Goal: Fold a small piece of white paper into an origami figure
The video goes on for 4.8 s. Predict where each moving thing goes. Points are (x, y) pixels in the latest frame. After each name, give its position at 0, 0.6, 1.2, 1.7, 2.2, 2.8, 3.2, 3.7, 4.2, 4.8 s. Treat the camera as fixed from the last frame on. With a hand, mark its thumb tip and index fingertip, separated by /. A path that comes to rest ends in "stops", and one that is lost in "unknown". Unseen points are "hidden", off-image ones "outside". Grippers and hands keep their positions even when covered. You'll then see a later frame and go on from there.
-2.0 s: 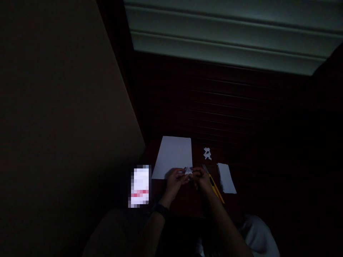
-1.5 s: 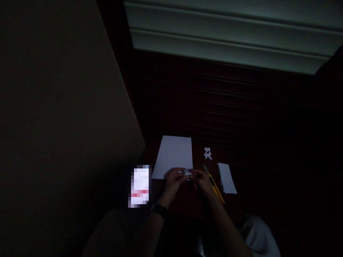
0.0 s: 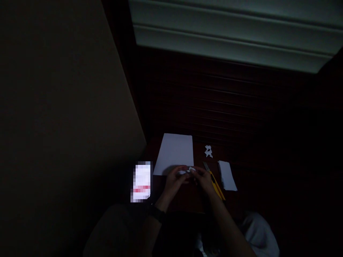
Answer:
small folded white paper figure: (190, 171) (196, 183) (195, 187) (198, 192) (193, 182) (191, 177) (187, 179) (187, 179) (187, 175) (189, 175)
dark pen: (221, 176) (221, 176) (221, 176) (221, 176) (221, 176) (220, 174) (220, 172) (210, 167) (194, 172) (196, 175)
left hand: (188, 174)/(187, 167) (194, 182)/(194, 180) (195, 184)/(196, 187) (197, 191)/(201, 192) (190, 181)/(193, 188) (189, 180)/(190, 180) (186, 180)/(185, 181) (187, 180)/(186, 182) (187, 176)/(186, 176) (188, 193)/(192, 181)
right hand: (194, 172)/(192, 168) (202, 182)/(198, 179) (196, 186)/(196, 180) (199, 199)/(197, 184) (201, 185)/(196, 183) (217, 180)/(214, 173) (222, 175)/(224, 177) (213, 174)/(211, 167) (191, 174)/(192, 172) (195, 179)/(193, 175)

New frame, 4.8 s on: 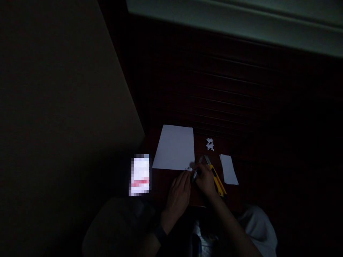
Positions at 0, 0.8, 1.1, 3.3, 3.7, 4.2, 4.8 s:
dark pen: (197, 169) (205, 163) stops
right hand: (196, 172)/(194, 169) (205, 163)/(203, 163) (204, 163)/(199, 164) (197, 164)/(198, 167) stops

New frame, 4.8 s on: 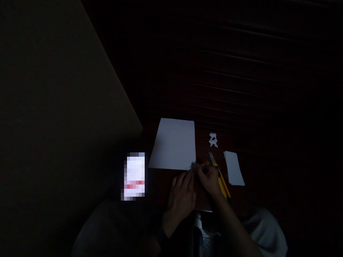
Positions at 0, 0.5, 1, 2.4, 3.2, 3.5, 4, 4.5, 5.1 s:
small folded white paper figure: (192, 168) (191, 169) (192, 169) (191, 169) (191, 169) (191, 169) (193, 170) (192, 172) (192, 175)
dark pen: (210, 166) (208, 167) (209, 167) (205, 168) (204, 168) (205, 168) (218, 170) (241, 170) hidden
right hand: (199, 165)/(199, 168) (199, 165)/(199, 168) (199, 165)/(199, 168) (197, 167)/(196, 169) (197, 167)/(196, 169) (196, 167)/(196, 169) (207, 163)/(206, 160) (245, 174)/(238, 160) (224, 177)/(219, 168)

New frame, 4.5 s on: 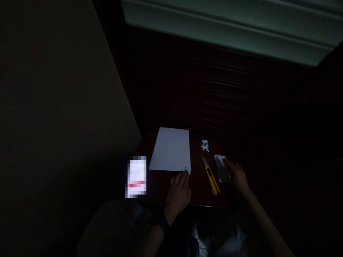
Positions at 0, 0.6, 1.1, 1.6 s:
small folded white paper figure: (188, 171) (187, 173) (187, 173) (188, 181)
left hand: (189, 188)/(191, 174) (185, 187)/(187, 174) (183, 182)/(184, 173) unknown
right hand: (231, 171)/(224, 160) (214, 174)/(209, 166) (188, 175)/(189, 172) (189, 187)/(190, 181)

